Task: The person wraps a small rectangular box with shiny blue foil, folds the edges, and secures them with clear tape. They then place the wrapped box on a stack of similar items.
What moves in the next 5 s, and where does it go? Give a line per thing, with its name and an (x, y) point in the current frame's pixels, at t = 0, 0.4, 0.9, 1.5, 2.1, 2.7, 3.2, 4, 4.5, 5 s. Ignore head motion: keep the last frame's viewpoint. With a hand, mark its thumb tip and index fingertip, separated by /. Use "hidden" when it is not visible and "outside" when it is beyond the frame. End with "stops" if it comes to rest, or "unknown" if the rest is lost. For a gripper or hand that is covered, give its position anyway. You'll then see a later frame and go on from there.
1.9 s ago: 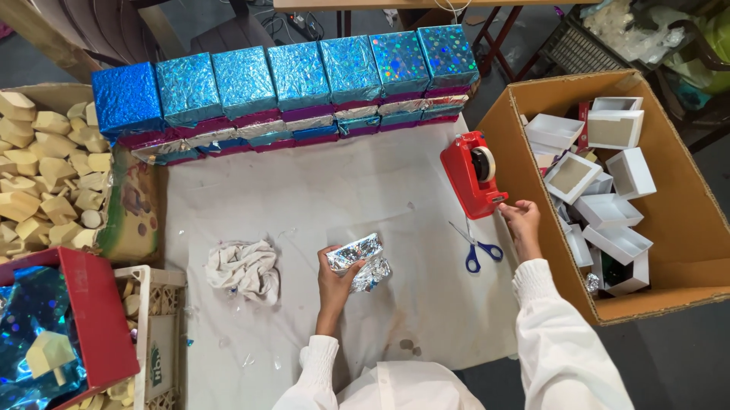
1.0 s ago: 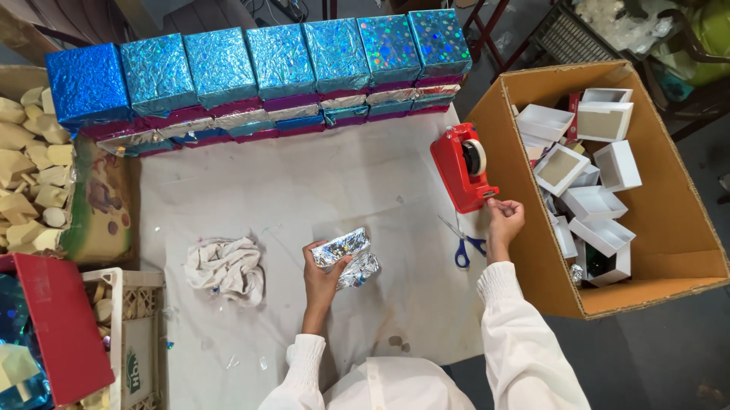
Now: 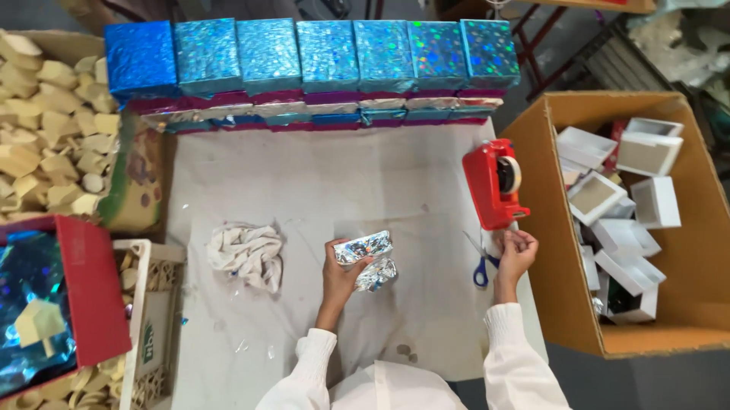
small foil-wrapped box: (366, 256) (365, 254) (363, 253) (363, 253) (361, 252) (368, 255) (393, 257) (384, 269) stops
piece of clear tape: (500, 233) (387, 259) (375, 259) (373, 257) hidden hidden hidden hidden hidden hidden
left hand: (372, 258)/(346, 242) (370, 258)/(347, 241) (367, 259)/(347, 240) (368, 256)/(346, 240) (366, 254)/(342, 239) (362, 251)/(339, 239) (368, 275)/(359, 265) (362, 291)/(341, 260) (381, 274)/(384, 253) (381, 254)/(375, 246)
right hand: (508, 233)/(517, 232) (388, 258)/(398, 254) (374, 256)/(387, 257) (373, 253)/(388, 265) (373, 255)/(386, 266) (353, 320)/(349, 317) (392, 283)/(391, 272) (395, 275)/(395, 246) (395, 272)/(396, 245) (399, 276)/(415, 245)

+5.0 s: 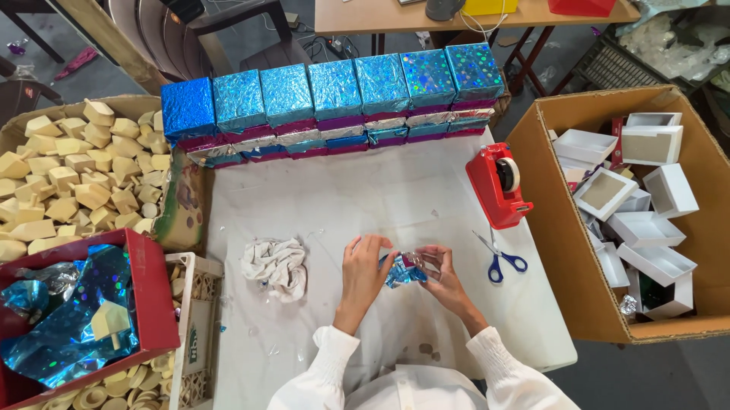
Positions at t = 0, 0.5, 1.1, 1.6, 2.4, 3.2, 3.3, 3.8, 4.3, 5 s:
small foil-wrapped box: (404, 266) (401, 270) (396, 250) (401, 254) (391, 246) stops
left hand: (394, 252)/(387, 245) (384, 275)/(376, 263) (383, 262)/(377, 255) (420, 275)/(409, 255) (421, 250)/(417, 224) (368, 258)/(369, 250) (372, 260)/(374, 251) (374, 265)/(364, 252) (392, 267)/(381, 256) (392, 251)/(380, 248)
right hand: (416, 279)/(429, 248) (422, 273)/(431, 245) (411, 258)/(420, 226) (413, 262)/(420, 228) (413, 259)/(424, 250) (415, 259)/(421, 247) (415, 259)/(417, 246) (416, 258)/(409, 244) (414, 259)/(409, 246) (407, 260)/(412, 253)

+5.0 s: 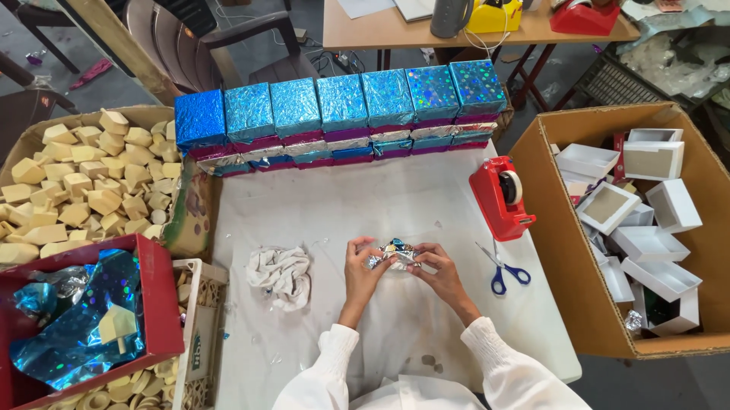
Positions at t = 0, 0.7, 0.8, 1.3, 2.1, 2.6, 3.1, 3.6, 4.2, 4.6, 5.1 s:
left hand: (394, 260)/(382, 257) (383, 256)/(377, 244) (387, 262)/(375, 243) (384, 255)/(378, 248) (388, 265)/(385, 245) (389, 267)/(393, 257) (385, 268)/(392, 258) (386, 262)/(390, 253) (394, 263)/(378, 236) (395, 261)/(378, 243) (394, 260)/(378, 242)
right hand: (409, 269)/(413, 263) (412, 255)/(412, 251) (413, 254)/(412, 250) (410, 250)/(422, 236) (412, 255)/(405, 250) (411, 257)/(404, 243) (405, 268)/(397, 261) (400, 265)/(396, 260) (399, 268)/(399, 266) (409, 265)/(407, 255) (399, 259)/(401, 235)

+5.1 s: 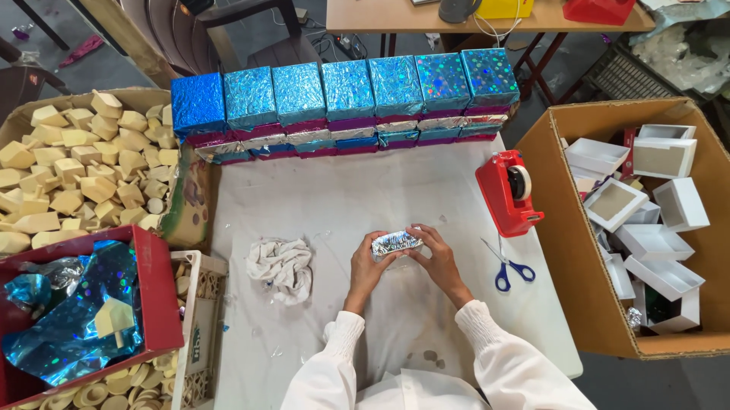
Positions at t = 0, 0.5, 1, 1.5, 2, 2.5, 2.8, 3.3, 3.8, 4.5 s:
left hand: (399, 253)/(383, 235) (399, 253)/(380, 232) (398, 250)/(379, 235) (403, 248)/(395, 232) (401, 247)/(388, 220) (398, 248)/(381, 231) (404, 253)/(381, 227) (399, 248)/(380, 234) stops
right hand: (405, 252)/(408, 228) (404, 251)/(407, 227) (404, 249)/(407, 226) (403, 249)/(406, 226) (403, 246)/(419, 220) (405, 247)/(424, 218) (404, 248)/(425, 222) (486, 214)/(497, 207) (533, 196)/(539, 202) (537, 201)/(536, 197)

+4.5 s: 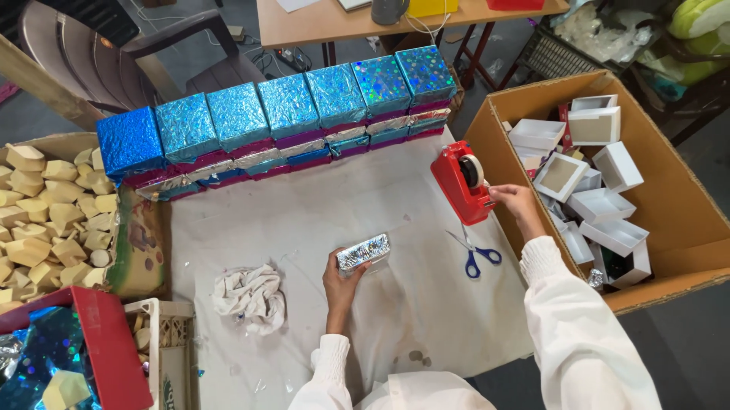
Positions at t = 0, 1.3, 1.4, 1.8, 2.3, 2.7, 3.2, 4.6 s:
piece of clear tape: hidden (493, 220) (491, 221) (441, 249) (378, 262) (379, 262) hidden hidden
right hand: (493, 191)/(492, 188) (490, 225)/(496, 221) (489, 224)/(497, 221) (430, 247)/(440, 244) (376, 264)/(385, 257) (376, 262)/(387, 259) (378, 264)/(390, 268) (387, 281)/(381, 262)

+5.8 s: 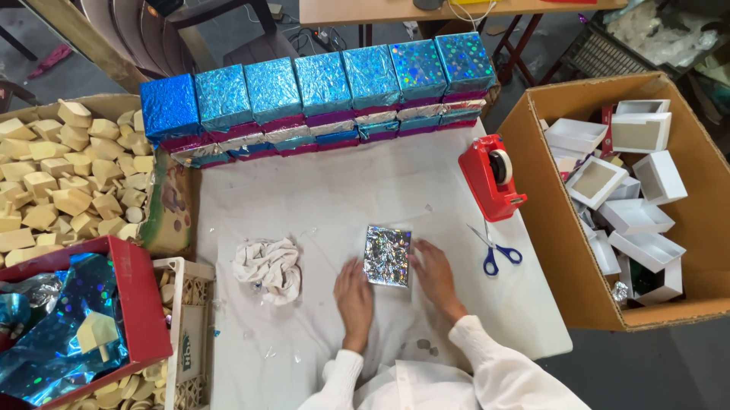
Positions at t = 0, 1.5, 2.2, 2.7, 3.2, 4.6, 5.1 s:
small foil-wrapped box: (388, 255) (383, 245) (383, 245) (393, 253) (380, 249) (151, 114) (166, 81)
left hand: (361, 277)/(358, 264) (382, 245)/(370, 228) (386, 252)/(370, 233) (376, 277)/(371, 278) (374, 281)/(362, 268) (135, 139)/(147, 142) (205, 102)/(134, 88)
right hand: (411, 256)/(415, 241) (388, 250)/(391, 226) (386, 251)/(394, 225) (416, 273)/(418, 269) (409, 274)/(411, 255) (416, 268)/(416, 263) (417, 271)/(416, 266)

